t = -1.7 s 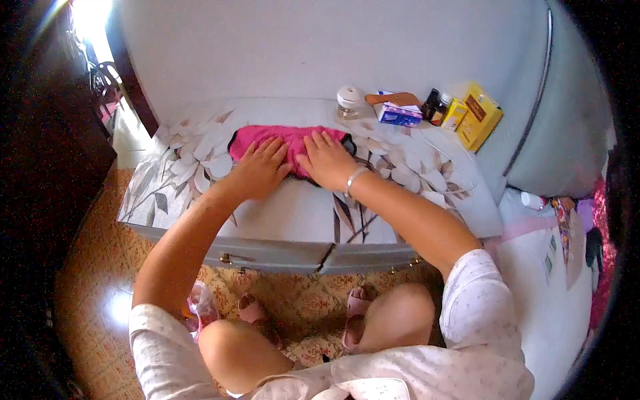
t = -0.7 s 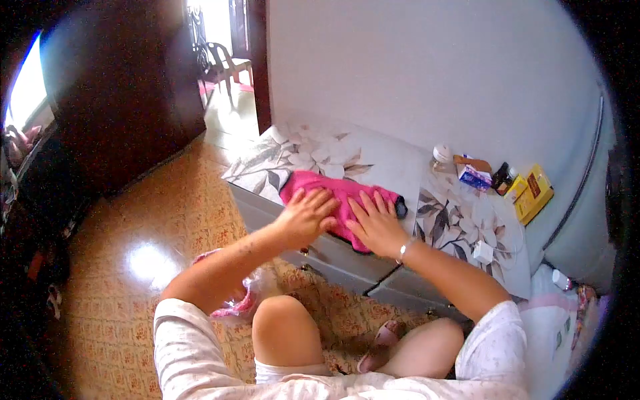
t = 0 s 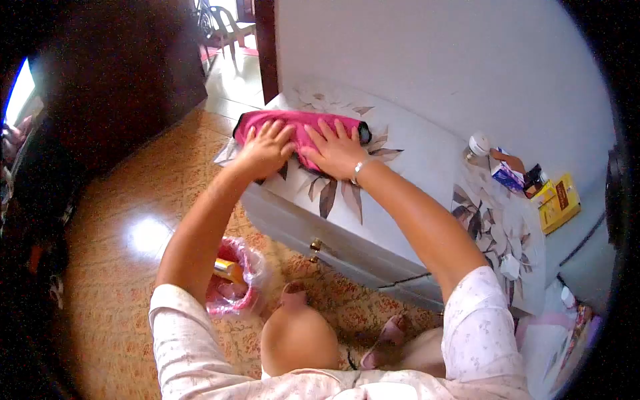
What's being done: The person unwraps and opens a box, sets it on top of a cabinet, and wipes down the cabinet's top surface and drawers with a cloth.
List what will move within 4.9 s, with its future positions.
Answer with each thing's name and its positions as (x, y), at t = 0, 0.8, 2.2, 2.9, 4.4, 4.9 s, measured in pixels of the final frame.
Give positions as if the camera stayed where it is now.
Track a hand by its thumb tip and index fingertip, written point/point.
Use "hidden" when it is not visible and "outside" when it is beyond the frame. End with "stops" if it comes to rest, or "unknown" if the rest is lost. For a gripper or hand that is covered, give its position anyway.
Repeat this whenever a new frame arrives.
pink cloth with black trim: (300, 132) (270, 148) (415, 193) (419, 155) (377, 175) (409, 171)
left hand: (292, 147)/(291, 128) (261, 155)/(258, 134) (403, 217)/(411, 188) (418, 177)/(419, 153) (366, 192)/(365, 163) (397, 181)/(403, 160)
right hand: (305, 151)/(311, 126) (274, 160)/(274, 139) (422, 208)/(431, 182) (428, 169)/(433, 150) (385, 200)/(383, 172) (419, 187)/(420, 164)

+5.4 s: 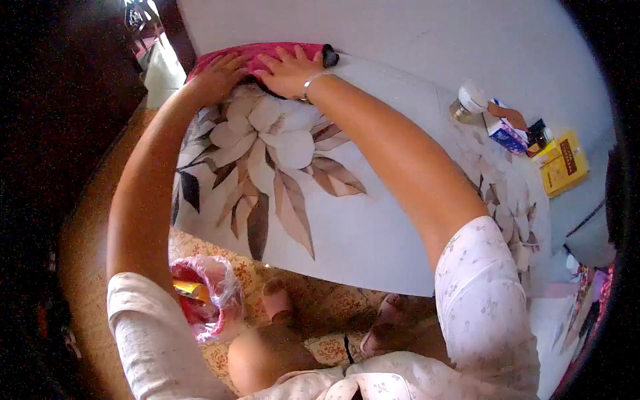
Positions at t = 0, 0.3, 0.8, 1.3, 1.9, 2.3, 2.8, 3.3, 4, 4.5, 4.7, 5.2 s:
pink cloth with black trim: (258, 62) (225, 123) (402, 229) (445, 220) (483, 211) (423, 253) (317, 272) (186, 240) (330, 278) (288, 278) (248, 263) (216, 245)
left hand: (233, 85)/(247, 69) (210, 155)/(209, 121) (382, 261)/(389, 211) unknown

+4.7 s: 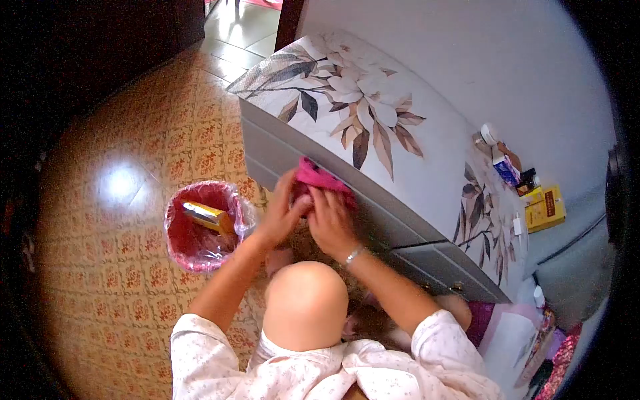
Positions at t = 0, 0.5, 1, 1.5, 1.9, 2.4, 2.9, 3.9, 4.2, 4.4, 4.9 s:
pink cloth with black trim: (322, 184) (270, 173) (331, 215) (401, 242) (456, 260) (483, 282) (487, 291) (481, 302) (477, 290) (476, 300) (456, 295)
left hand: (313, 203)/(303, 171) (263, 180)/(260, 172) (321, 223)/(323, 212) (382, 253)/(385, 238) (437, 282)/(447, 261) (467, 314)/(479, 286) (449, 304)/(454, 281) (446, 295)/(451, 274) (449, 300)/(453, 278) (453, 301)/(454, 279) (437, 300)/(442, 281)
right hand: (314, 209)/(313, 184) (272, 200)/(265, 177) (328, 244)/(330, 218) (383, 261)/(399, 241) (437, 276)/(454, 261) (472, 292)/(488, 288) (476, 291)/(488, 290) (479, 298)/(487, 302) (472, 296)/(483, 294) (475, 300)/(482, 303) (456, 295)/(465, 298)

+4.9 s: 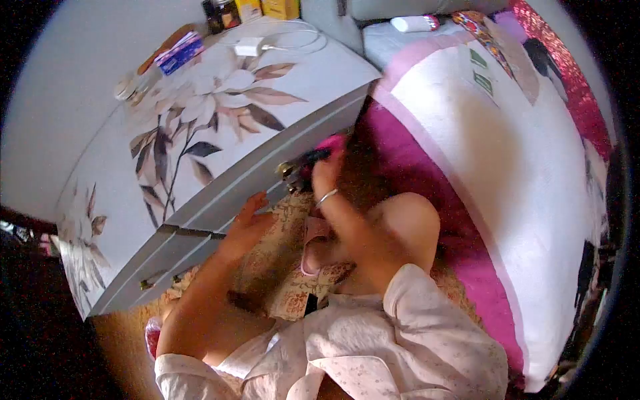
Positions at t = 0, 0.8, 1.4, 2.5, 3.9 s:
pink cloth with black trim: (320, 156) (263, 200) (211, 241) (164, 256) (320, 172)
left hand: (271, 220)/(262, 194) (252, 250)/(247, 229) (234, 260)/(230, 249) (154, 273)/(152, 263) (238, 231)/(240, 227)
right hand: (318, 159)/(335, 142) (259, 198)/(271, 182) (206, 233)/(208, 238) (158, 270)/(165, 262) (318, 165)/(322, 165)

